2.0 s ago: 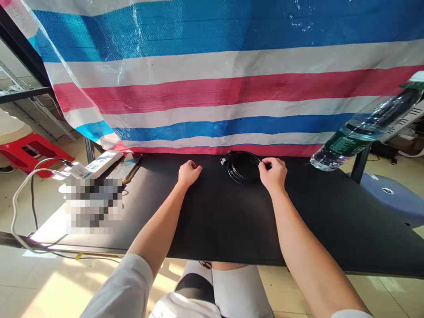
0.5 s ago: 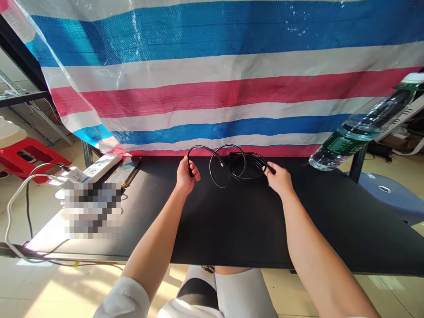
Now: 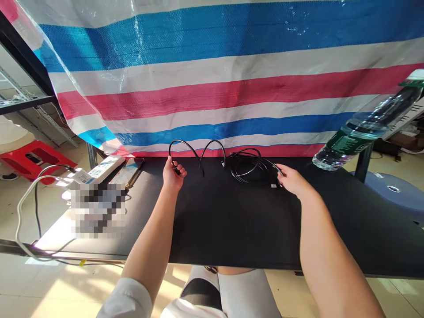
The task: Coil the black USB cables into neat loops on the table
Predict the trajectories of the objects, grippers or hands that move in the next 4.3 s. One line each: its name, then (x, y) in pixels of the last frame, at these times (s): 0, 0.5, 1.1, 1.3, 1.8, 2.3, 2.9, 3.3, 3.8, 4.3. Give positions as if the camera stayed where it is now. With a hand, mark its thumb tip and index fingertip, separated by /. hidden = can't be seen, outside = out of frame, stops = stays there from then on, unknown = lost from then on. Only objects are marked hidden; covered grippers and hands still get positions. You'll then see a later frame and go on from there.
black USB cable: (222, 159) (223, 160) (217, 169) (216, 164) (226, 161) (217, 163) (226, 162) (224, 167) (222, 178) (225, 173)
right hand: (274, 173)/(271, 166) (288, 161)/(294, 170) (265, 161)/(259, 163) (284, 154)/(280, 159) (370, 178)/(340, 180) (238, 172)/(262, 166) (256, 160)/(265, 175) (237, 170)/(252, 176) (221, 187)/(236, 184) (246, 160)/(248, 173)

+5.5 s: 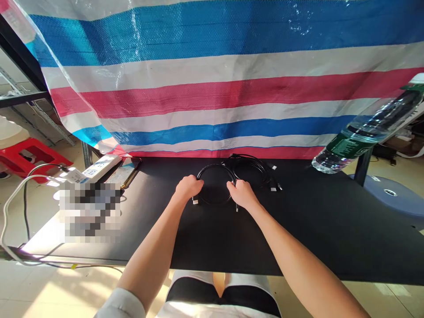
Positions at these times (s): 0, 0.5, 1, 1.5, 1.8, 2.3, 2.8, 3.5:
black USB cable: (215, 184) (214, 189) (213, 187) (197, 170) (195, 167) stops
left hand: (200, 183)/(200, 189) (204, 186)/(201, 170) (216, 207)/(206, 180) (203, 183)/(192, 164) (198, 179)/(193, 165) (205, 185)/(200, 171) (222, 181)/(216, 166) (201, 174)/(193, 175)
right hand: (228, 182)/(228, 191) (229, 183)/(228, 186) (221, 180)/(219, 184) (255, 169)/(254, 170) (265, 175)/(265, 177) (268, 164)/(273, 165) (271, 173)/(277, 166) (266, 177)/(266, 177)

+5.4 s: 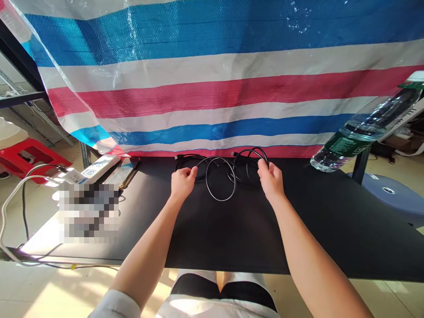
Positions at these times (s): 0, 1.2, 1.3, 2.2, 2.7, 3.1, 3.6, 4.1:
black USB cable: (225, 175) (234, 178) (228, 175) (191, 165) (190, 167) (194, 167) stops
left hand: (196, 167)/(194, 179) (226, 176)/(220, 184) (217, 170)/(214, 185) (181, 170)/(179, 169) (197, 181)/(183, 168) (203, 185)/(198, 171) (199, 178)/(196, 168) (215, 180)/(211, 168)
right hand: (254, 160)/(261, 172) (248, 173)/(258, 183) (240, 172)/(250, 182) (202, 166)/(205, 166) (200, 162)/(203, 159) (262, 164)/(261, 164) (264, 173)/(264, 179) (258, 163)/(253, 166)

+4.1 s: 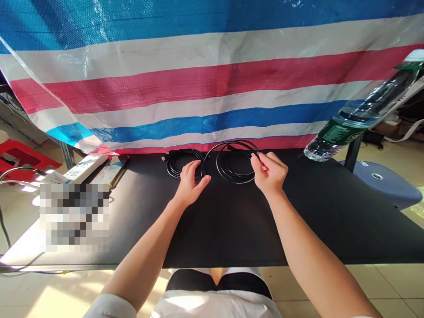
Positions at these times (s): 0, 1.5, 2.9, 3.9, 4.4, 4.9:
black USB cable: (235, 160) (221, 166) (224, 157) (220, 178) (214, 183) (213, 180)
left hand: (206, 176)/(202, 164) (129, 167)/(129, 178) (185, 162)/(187, 172) (202, 170)/(200, 174) (208, 186)/(204, 178) (205, 177)/(198, 183)
right hand: (249, 156)/(245, 159) (335, 158)/(330, 171) (253, 148)/(258, 165) (225, 174)/(241, 183) (222, 190)/(240, 189) (217, 179)/(233, 184)

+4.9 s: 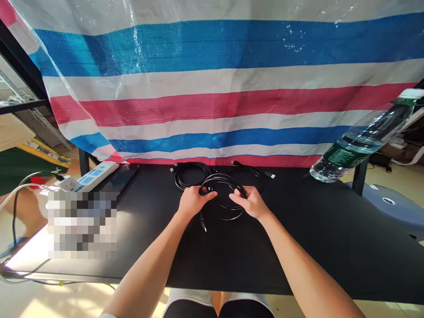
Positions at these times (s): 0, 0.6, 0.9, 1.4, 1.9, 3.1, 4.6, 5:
black USB cable: (223, 194) (212, 191) (215, 190) (188, 172) (185, 171) (196, 174) stops
black USB cable: (248, 178) (248, 178) (248, 178) (248, 178) (248, 178) (248, 178) (232, 191) (220, 188)
left hand: (214, 190)/(207, 196) (202, 185)/(197, 193) (204, 184)/(200, 194) (185, 171)/(179, 171) (197, 188)/(177, 169) (193, 190)/(204, 186) (181, 183)/(181, 198) (143, 166)/(164, 188)
right hand: (227, 194)/(242, 201) (221, 187)/(234, 198) (225, 185)/(235, 196) (207, 172)/(210, 176) (205, 170)/(205, 167) (262, 182)/(264, 181) (257, 182)/(255, 171) (257, 181)/(258, 174)

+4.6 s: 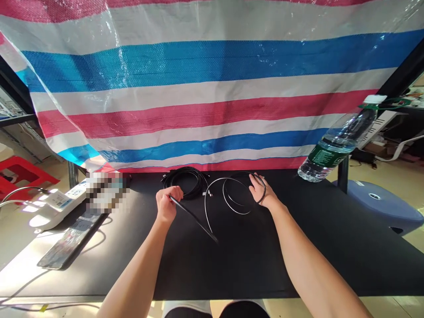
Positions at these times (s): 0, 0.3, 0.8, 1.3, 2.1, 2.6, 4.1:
black USB cable: (222, 196) (211, 194) (212, 171) (215, 181) (219, 193) (227, 191) (190, 183)
left hand: (167, 193)/(170, 207) (131, 177)/(153, 198) (132, 181)/(134, 185) unknown
right hand: (248, 186)/(246, 175) (247, 185)/(249, 178) (275, 176)/(278, 175) (316, 174)/(307, 183) (244, 177)/(253, 185) (246, 170)/(249, 186) (203, 187)/(206, 197)

